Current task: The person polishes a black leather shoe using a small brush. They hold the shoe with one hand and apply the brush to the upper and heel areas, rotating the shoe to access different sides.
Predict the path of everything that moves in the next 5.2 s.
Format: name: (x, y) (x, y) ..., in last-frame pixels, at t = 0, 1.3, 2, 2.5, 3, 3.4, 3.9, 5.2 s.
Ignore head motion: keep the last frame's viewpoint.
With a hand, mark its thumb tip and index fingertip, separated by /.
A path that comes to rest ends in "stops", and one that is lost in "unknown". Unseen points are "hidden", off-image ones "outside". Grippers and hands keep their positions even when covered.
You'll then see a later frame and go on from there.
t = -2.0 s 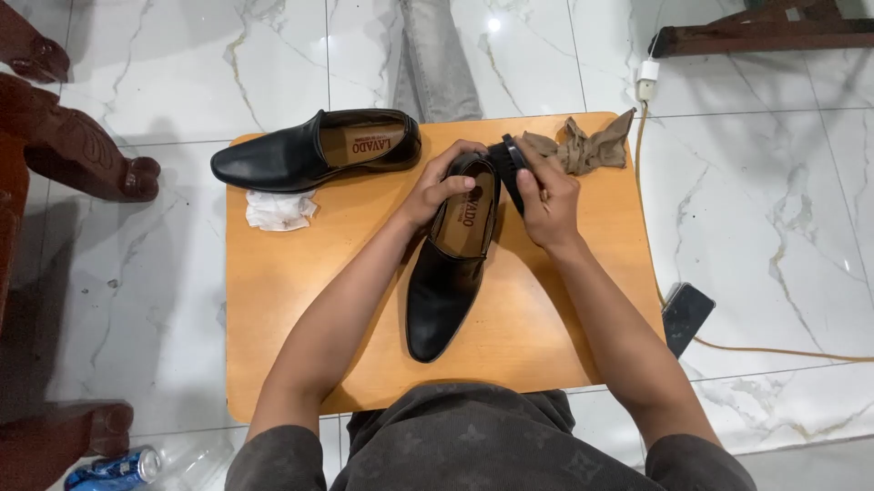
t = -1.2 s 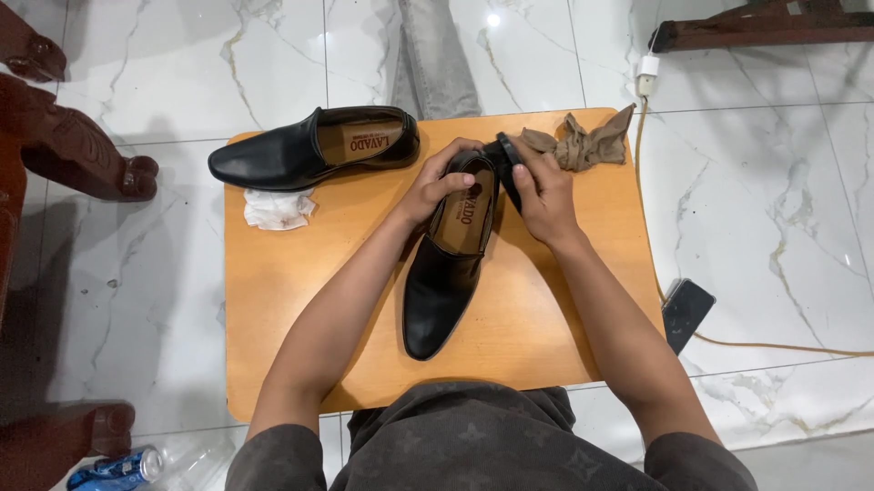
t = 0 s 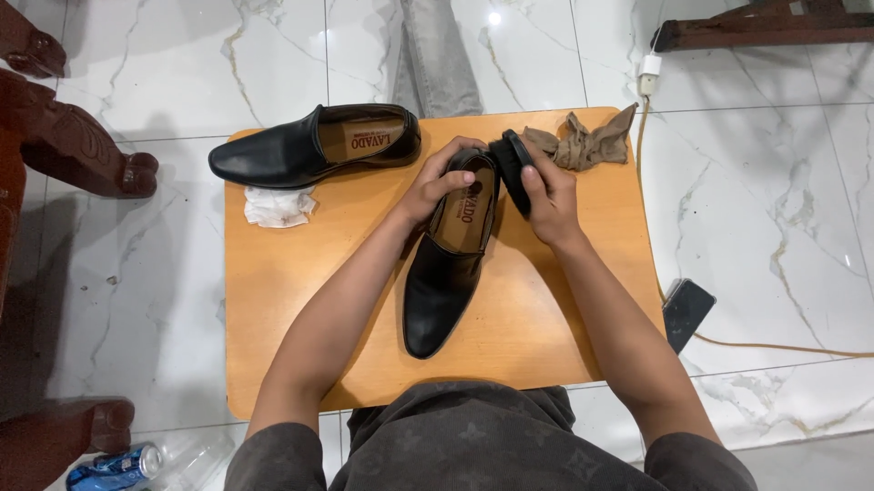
black leather loafer: (449, 252) (453, 244) (454, 241) (446, 238) (442, 239) (441, 239) (449, 243) (453, 220)
small black shoe brush: (511, 169) (502, 183) (491, 203) (490, 196) (495, 184) (499, 174) (515, 167) (511, 176)
left hand: (474, 175)/(488, 149) (461, 164)/(474, 134) (459, 160)/(471, 129) (441, 154)/(463, 123) (437, 154)/(466, 127) (450, 155)/(465, 131) (462, 173)/(484, 133) (445, 156)/(459, 120)
right hand: (529, 163)/(508, 149) (506, 194)/(509, 151) (478, 226)/(490, 178) (476, 214)/(487, 176) (480, 198)/(494, 161) (496, 185)/(505, 155) (515, 172)/(522, 140) (500, 193)/(512, 147)

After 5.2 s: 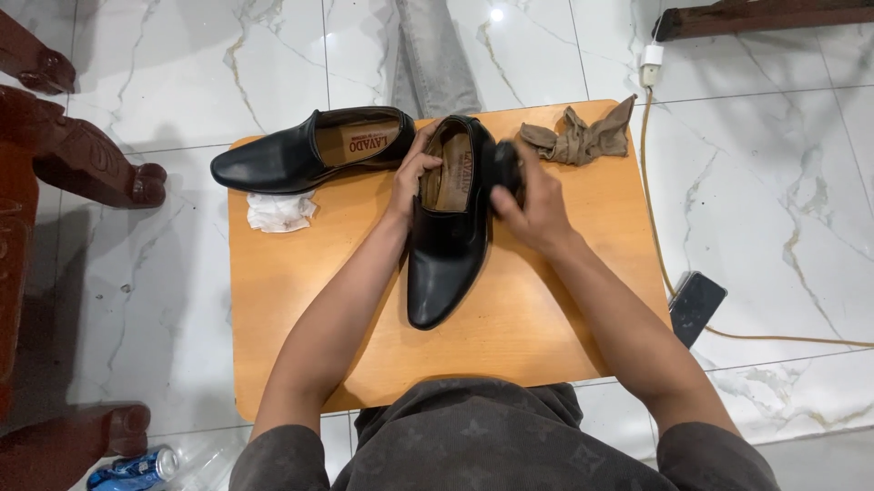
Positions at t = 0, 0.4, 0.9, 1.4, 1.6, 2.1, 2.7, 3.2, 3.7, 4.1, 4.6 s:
black leather loafer: (449, 221) (453, 223) (491, 176) (471, 170) (468, 167) (468, 171) (467, 178) (463, 177) (462, 175) stops
small black shoe brush: (505, 175) (504, 179) (552, 150) (514, 167) (510, 182) (508, 178) (511, 172) (510, 170) (523, 155) (522, 157) (498, 187)
left hand: (438, 157)/(452, 121) (446, 152)/(435, 153) (494, 192)/(483, 124) (460, 157)/(451, 115) (460, 162)/(453, 121) (452, 159)/(451, 122) (450, 164)/(454, 127) (444, 160)/(452, 134) (450, 153)/(452, 125) (449, 150)/(456, 113) (441, 159)/(453, 101)
right hand: (495, 192)/(505, 145) (512, 184)/(508, 148) (567, 151)/(550, 119) (497, 186)/(516, 128) (491, 212)/(506, 147) (490, 206)/(509, 146) (497, 195)/(519, 135) (492, 193)/(510, 137) (513, 165)/(525, 125) (514, 166)/(525, 126) (485, 207)/(506, 148)

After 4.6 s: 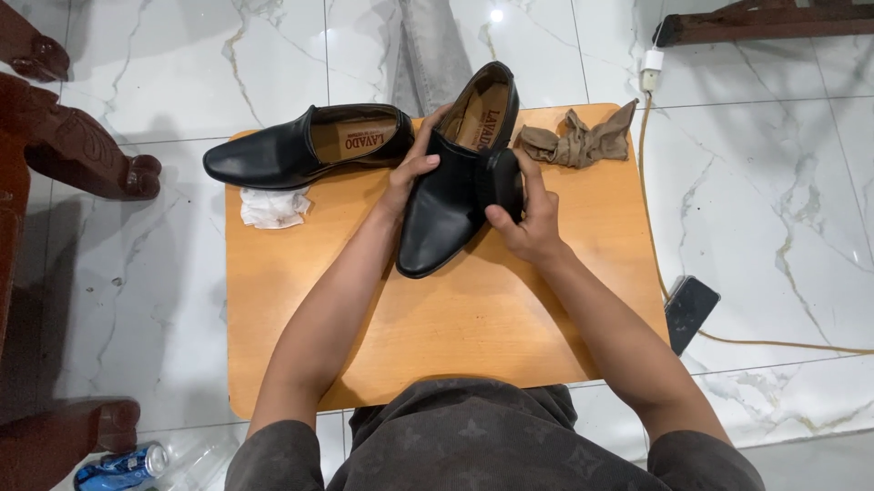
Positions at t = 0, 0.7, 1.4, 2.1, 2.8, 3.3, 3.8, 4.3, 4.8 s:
black leather loafer: (457, 169) (459, 159) (453, 144) stops
small black shoe brush: (500, 185) (504, 171) (494, 178) (494, 172) (475, 189) (456, 227) (462, 202) (484, 172) (461, 222)
left hand: (443, 156)/(456, 98) (418, 128)/(435, 110) (433, 144)/(419, 111) (445, 146)/(427, 105) (436, 165)/(432, 104) (430, 153)/(436, 98) (431, 147)/(449, 103) (429, 132)/(448, 138) (437, 120)/(441, 150)
right hand: (486, 206)/(508, 147) (511, 184)/(515, 140) (496, 196)/(503, 146) (479, 198)/(515, 129) (467, 217)/(484, 153) (449, 260)/(449, 194) (453, 231)/(471, 173) (472, 197)/(496, 133) (450, 255)/(452, 186)

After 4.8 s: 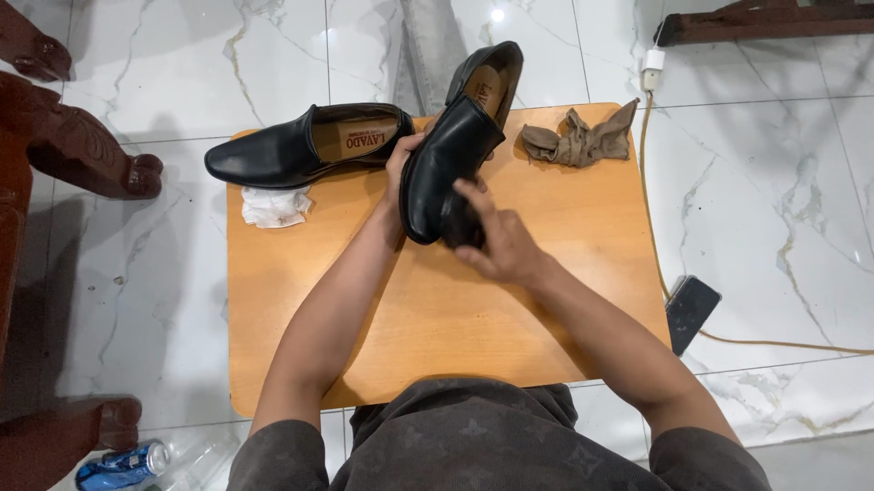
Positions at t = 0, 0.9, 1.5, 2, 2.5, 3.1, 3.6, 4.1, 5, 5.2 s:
black leather loafer: (459, 142) (459, 143) (471, 143) (465, 140) (472, 157) (474, 170) (464, 181) (463, 213) (450, 235) (446, 236)
small black shoe brush: (462, 221) (462, 209) (441, 258) (487, 188) (514, 172) (519, 174) (513, 182) (516, 187) (515, 190) (495, 213)
left hand: (437, 119)/(442, 149) (428, 144)/(436, 98) (432, 149)/(439, 101) (443, 158)/(443, 110) (471, 164)/(450, 122) (474, 158)/(450, 111) (476, 164)/(453, 131) (479, 171)/(466, 117) (482, 197)/(480, 130) (484, 198)/(483, 131)
right hand: (450, 255)/(452, 185) (453, 240)/(460, 171) (434, 282)/(430, 220) (466, 210)/(491, 144) (491, 191)/(515, 131) (527, 181)/(525, 132) (523, 179)/(511, 141) (521, 177)/(520, 133) (513, 181)/(516, 146) (494, 199)/(501, 166)

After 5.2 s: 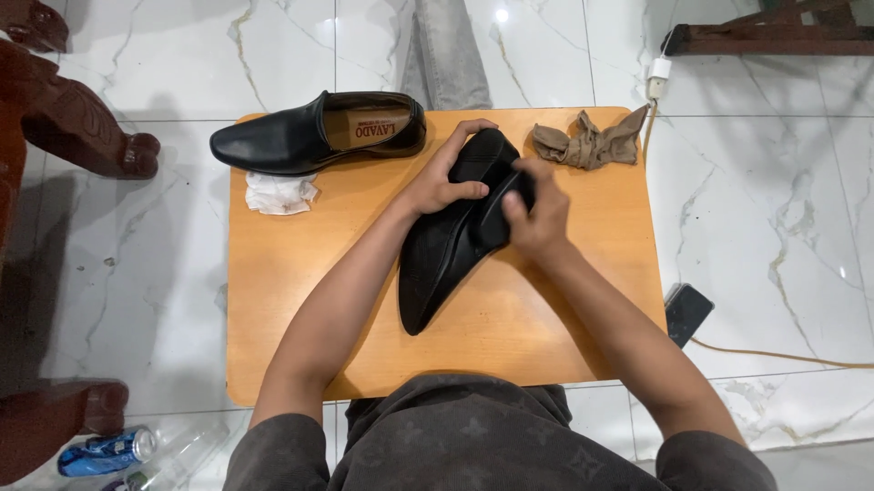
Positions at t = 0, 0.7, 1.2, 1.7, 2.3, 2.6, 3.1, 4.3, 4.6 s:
black leather loafer: (452, 230) (455, 231) (454, 231) (458, 232) (447, 245) (442, 245) (447, 243) (447, 251) (448, 253)
small black shoe brush: (503, 210) (501, 222) (495, 230) (533, 184) (523, 210) (530, 203) (536, 183) (540, 196) (540, 195)
left hand: (492, 194)/(495, 127) (495, 194)/(495, 125) (497, 198)/(496, 124) (498, 196)/(500, 126) (487, 215)/(515, 157) (479, 215)/(513, 159) (469, 207)/(501, 149) (474, 216)/(517, 162) (476, 222)/(517, 178)
right hand: (503, 196)/(511, 163) (515, 205)/(503, 175) (505, 211)/(498, 181) (556, 167)/(545, 146) (550, 182)/(531, 162) (553, 173)/(528, 164) (564, 154)/(539, 153) (557, 162)/(531, 172) (557, 162)/(531, 168)

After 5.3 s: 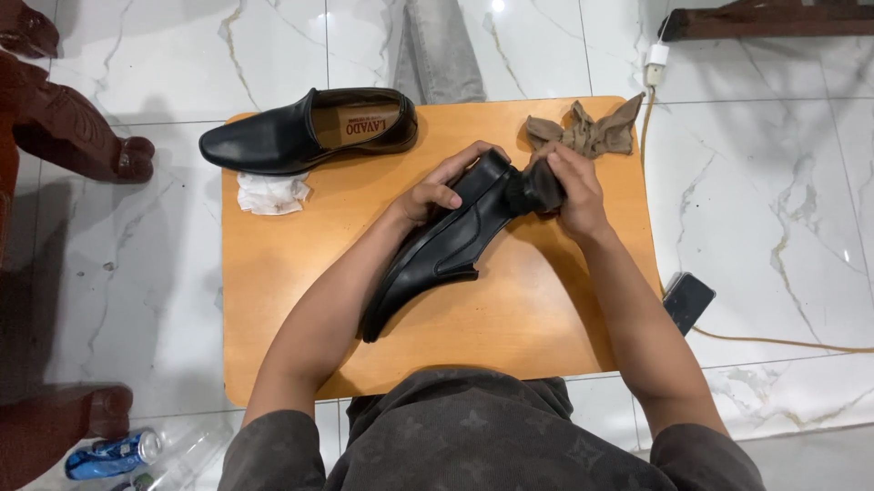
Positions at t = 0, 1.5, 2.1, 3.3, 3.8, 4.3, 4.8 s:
left hand: (459, 204)/(503, 154) (467, 219)/(511, 176) (471, 215)/(510, 170) (465, 205)/(503, 151) stops
right hand: (554, 148)/(533, 167) (544, 150)/(523, 175) (572, 169)/(516, 146) (564, 160)/(517, 154) (589, 165)/(523, 147) (559, 166)/(526, 145) (569, 217)/(525, 149)

